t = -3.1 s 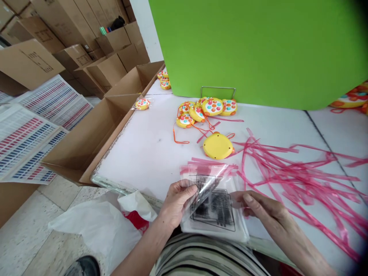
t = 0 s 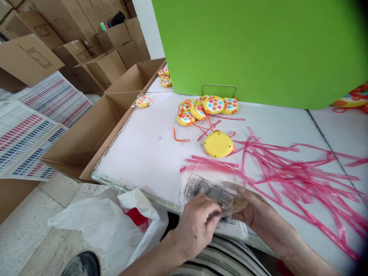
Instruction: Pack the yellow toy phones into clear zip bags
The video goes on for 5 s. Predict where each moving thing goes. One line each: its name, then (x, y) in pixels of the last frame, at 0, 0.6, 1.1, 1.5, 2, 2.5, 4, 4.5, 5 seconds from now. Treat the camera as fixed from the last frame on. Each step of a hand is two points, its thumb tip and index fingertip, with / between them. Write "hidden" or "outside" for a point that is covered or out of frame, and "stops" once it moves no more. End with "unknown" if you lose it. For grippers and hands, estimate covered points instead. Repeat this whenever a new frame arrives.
yellow toy phone: (219, 144) (219, 144) (219, 144) (219, 144) (219, 144) (219, 144) hidden (238, 181) (251, 175)
stack of clear zip bags: (210, 196) (210, 203) (172, 171) (200, 199) (197, 207) (196, 207) (201, 199) stops
left hand: (220, 213)/(225, 217) (203, 221)/(208, 193) (173, 171)/(173, 169) (179, 199)/(174, 185) (171, 186)/(159, 171) (183, 195)/(173, 175) (214, 192)/(215, 191) (213, 190)/(214, 193) (224, 206)/(217, 201)
right hand: (236, 186)/(225, 185) (229, 194)/(225, 182) (234, 191)/(220, 182) (225, 188)/(226, 187) (207, 188)/(206, 172) (224, 197)/(223, 181) unknown

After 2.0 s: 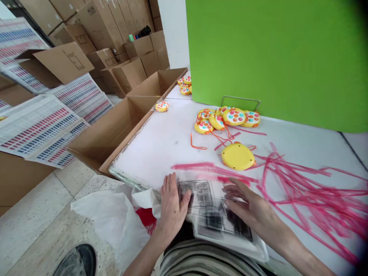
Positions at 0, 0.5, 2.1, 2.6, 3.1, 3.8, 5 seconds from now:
yellow toy phone: (238, 156) (238, 156) hidden (260, 198) (277, 194) (308, 186) hidden
stack of clear zip bags: (224, 215) (223, 214) (232, 207) stops
clear zip bag: hidden hidden hidden hidden hidden (217, 186) (232, 219)
left hand: (187, 190)/(175, 174) (199, 202)/(190, 180) (232, 204)/(233, 204) (231, 202)/(232, 206) (243, 221)/(234, 214) (210, 175)/(207, 175) (228, 201)/(231, 200)
right hand: (227, 199)/(224, 183) (245, 211)/(242, 195) unknown

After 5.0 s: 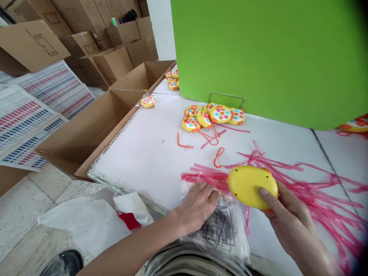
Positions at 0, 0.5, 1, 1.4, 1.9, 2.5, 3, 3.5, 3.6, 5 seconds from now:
yellow toy phone: hidden (247, 213) (225, 187) (231, 202) (230, 221) (223, 225) (230, 226) (231, 222) (231, 224) (225, 226)
clear zip bag: (215, 219) (213, 221) (220, 223) (218, 224) (224, 225) (220, 223) (228, 223) (227, 221) (229, 222) (219, 223)
left hand: (212, 202)/(215, 200) (210, 197)/(218, 189) (223, 205)/(213, 209) (200, 190)/(199, 194) (206, 186)/(206, 194) (207, 196)/(213, 204) (206, 194)/(211, 204) (207, 193)/(209, 199) (209, 195)/(211, 202) (189, 195)/(191, 204)

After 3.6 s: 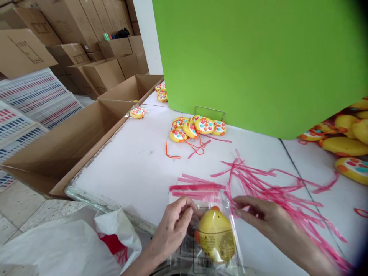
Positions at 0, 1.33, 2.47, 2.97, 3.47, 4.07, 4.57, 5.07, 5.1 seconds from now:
yellow toy phone: (217, 235) (210, 238) hidden hidden hidden hidden hidden hidden hidden
yellow toy phone: (205, 125) (205, 125) (208, 126) (224, 193) (230, 210) (214, 205) (214, 211) (212, 233) (212, 233)
clear zip bag: (214, 233) (205, 235) hidden hidden hidden hidden hidden hidden hidden
clear zip bag: hidden hidden hidden hidden (205, 228) (213, 234) stops
left hand: (195, 206)/(197, 214) (176, 208)/(178, 217) (198, 201)/(206, 201) (204, 211)/(209, 201) (202, 209)/(206, 213) (201, 213)/(198, 218) (191, 201)/(194, 209) (194, 202)/(199, 212) (195, 203)/(199, 213)
right hand: (237, 208)/(233, 202) (232, 215)/(234, 225) (207, 131)/(207, 126) (232, 191)/(227, 179) (238, 202)/(224, 190) (220, 207)/(214, 191) (220, 206)/(209, 194) (203, 201)/(201, 207) (201, 201)/(200, 207)

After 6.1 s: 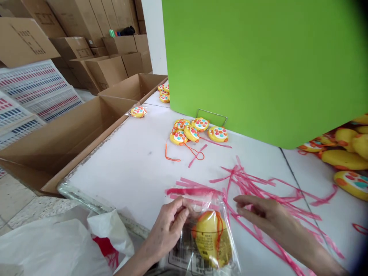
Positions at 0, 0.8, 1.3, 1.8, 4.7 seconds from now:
yellow toy phone: (213, 237) (207, 235) (187, 223) (110, 119) hidden
yellow toy phone: (218, 134) (218, 134) (218, 134) (216, 132) (213, 207)
clear zip bag: (208, 236) (201, 239) (184, 227) (110, 119) hidden
clear zip bag: hidden hidden hidden (193, 216) (204, 239)
left hand: (190, 208)/(194, 216) (179, 207)/(180, 215) (156, 200)/(152, 201) (192, 225)/(193, 204) (179, 199)/(181, 208)
right hand: (238, 208)/(236, 203) (228, 209)/(229, 217) (238, 184)/(230, 185) (213, 132)/(214, 127) (225, 217)/(220, 192)

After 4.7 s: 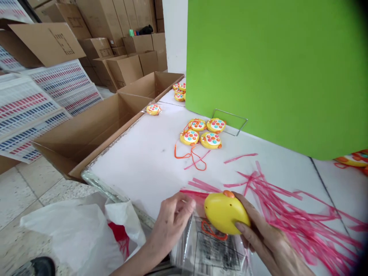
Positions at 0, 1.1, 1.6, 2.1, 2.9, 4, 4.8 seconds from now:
yellow toy phone: (227, 212) (226, 250) (227, 249) (227, 250) (168, 175) (122, 146) (122, 146)
yellow toy phone: (210, 140) (210, 140) (210, 140) (210, 140) (210, 140) (208, 139) (243, 199)
clear zip bag: (216, 244) (221, 246) (223, 242) (221, 243) (165, 176) (122, 146) (122, 146)
left hand: (193, 200)/(194, 209) (212, 209)/(218, 221) (207, 205)/(208, 213) (208, 206)/(207, 213) (157, 176)/(147, 180) (223, 226)/(215, 220) (218, 222)/(217, 223)
right hand: (241, 224)/(237, 198) (215, 201)/(216, 212) unknown

